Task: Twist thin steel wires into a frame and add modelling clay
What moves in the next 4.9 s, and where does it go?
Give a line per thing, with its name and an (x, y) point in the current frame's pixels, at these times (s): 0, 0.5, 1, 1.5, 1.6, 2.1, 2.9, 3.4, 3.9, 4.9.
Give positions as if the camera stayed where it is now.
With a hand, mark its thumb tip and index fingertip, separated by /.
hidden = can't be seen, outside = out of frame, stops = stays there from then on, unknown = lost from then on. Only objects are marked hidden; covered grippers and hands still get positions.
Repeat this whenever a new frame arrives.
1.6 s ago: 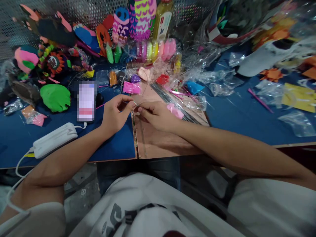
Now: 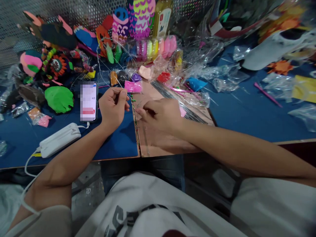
thin steel wire loop frame: (120, 84) (134, 92) (138, 98) (143, 94) (143, 94) (144, 95) (143, 92) (139, 93) (139, 95) (139, 97)
left hand: (129, 87)/(126, 94) (139, 96)/(134, 101) (140, 101)/(138, 105) (145, 102)/(139, 108) (146, 102)/(139, 108) (148, 104)/(143, 109) (144, 102)/(143, 107) (143, 100)/(138, 108) stops
right hand: (136, 109)/(147, 113) (135, 108)/(149, 106) (139, 107)/(142, 110) (143, 100)/(139, 102) (143, 100)/(138, 102) (141, 96)/(144, 99) (141, 114)/(146, 110) (141, 107)/(147, 107) (139, 108)/(139, 105) (142, 103)/(144, 107)

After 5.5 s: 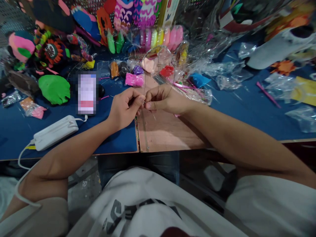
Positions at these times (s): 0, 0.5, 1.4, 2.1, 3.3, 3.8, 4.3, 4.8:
thin steel wire loop frame: (145, 88) (138, 88) (140, 80) (131, 78) (124, 92) (122, 95) (117, 108) (117, 112)
left hand: (147, 95)/(141, 104) (142, 92)/(135, 101) (145, 95)/(136, 104) (139, 91)/(132, 100) (149, 95)/(138, 103) (145, 89)/(132, 101) (147, 98)/(137, 103) (143, 98)/(134, 101)
right hand: (144, 109)/(147, 108) (139, 105)/(146, 108) (144, 112)/(144, 113) (143, 112)/(141, 109) (141, 106)/(146, 108) (146, 97)/(148, 102) (142, 103)/(146, 104) (143, 102)/(146, 102)

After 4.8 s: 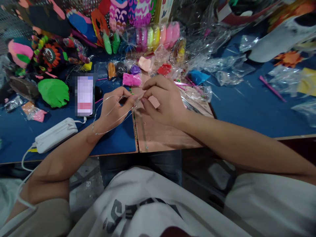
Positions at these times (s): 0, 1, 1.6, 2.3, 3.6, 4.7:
thin steel wire loop frame: (115, 113) (118, 104) (118, 99) (119, 90) (120, 82) (121, 88)
left hand: (140, 98)/(131, 102) (136, 85)/(130, 99) (138, 85)/(134, 102) (140, 97)/(132, 101) (142, 106)/(136, 102) (137, 98)/(134, 98)
right hand: (140, 102)/(143, 103) (137, 103)/(138, 97) (142, 102)/(140, 99) (140, 106)/(142, 108) (136, 108)/(143, 110) (143, 99)/(143, 101)

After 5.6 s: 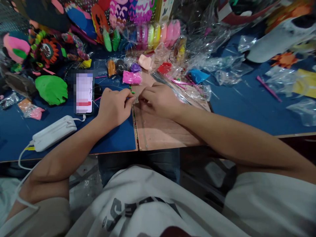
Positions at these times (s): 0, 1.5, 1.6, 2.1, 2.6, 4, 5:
thin steel wire loop frame: (123, 93) (130, 98) (131, 97) (133, 98) (134, 102) (129, 122) (127, 124)
left hand: (133, 99)/(131, 99) (139, 101)/(138, 99) (138, 101)/(139, 98) (137, 100)/(140, 97) (141, 104)/(141, 95) (145, 101)/(141, 107) (145, 104)/(139, 111)
right hand: (140, 100)/(141, 102) (147, 96)/(144, 97) (149, 92)/(145, 93) (149, 92)/(145, 89) (151, 89)/(147, 88) (139, 99)/(141, 99) (141, 104)/(140, 102)

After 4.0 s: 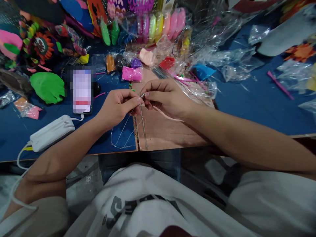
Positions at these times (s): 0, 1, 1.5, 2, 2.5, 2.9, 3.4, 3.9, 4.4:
left hand: (145, 100)/(141, 106) (145, 103)/(139, 110) (147, 112)/(139, 118) (143, 107)/(137, 112) (139, 107)/(136, 114) (141, 107)/(138, 114) (142, 107)/(141, 113) (142, 109)/(143, 112) (144, 105)/(139, 111)
right hand: (139, 98)/(141, 98) (140, 104)/(140, 101) (144, 107)/(141, 108) (140, 99)/(148, 105) (134, 101)/(143, 107) (136, 102)/(145, 107) (138, 103)/(144, 107) (138, 103)/(147, 107) (136, 102)/(140, 103)

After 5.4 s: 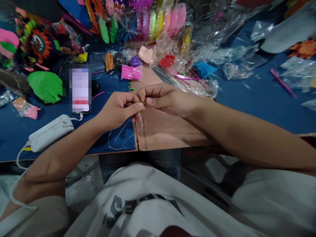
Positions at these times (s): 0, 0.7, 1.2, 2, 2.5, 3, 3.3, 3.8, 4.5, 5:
thin steel wire loop frame: (126, 124) (126, 123) (127, 124) (114, 105) (119, 77) (119, 82) (128, 91) (128, 92) stops
left hand: (147, 107)/(140, 113) (143, 100)/(138, 107) (151, 101)/(139, 111) (143, 97)/(144, 102) (83, 54)/(125, 68) (90, 53)/(110, 70) (104, 60)/(120, 81) (112, 62)/(121, 82) (123, 81)/(126, 93) (123, 81)/(120, 95)
right hand: (144, 104)/(144, 107) (146, 91)/(141, 95) (145, 105)/(145, 103) (144, 96)/(146, 95) (146, 78)/(154, 80) (142, 93)/(147, 89) (142, 92)/(145, 91) (142, 98)/(143, 92) (145, 100)/(151, 98) (146, 102)/(150, 98)

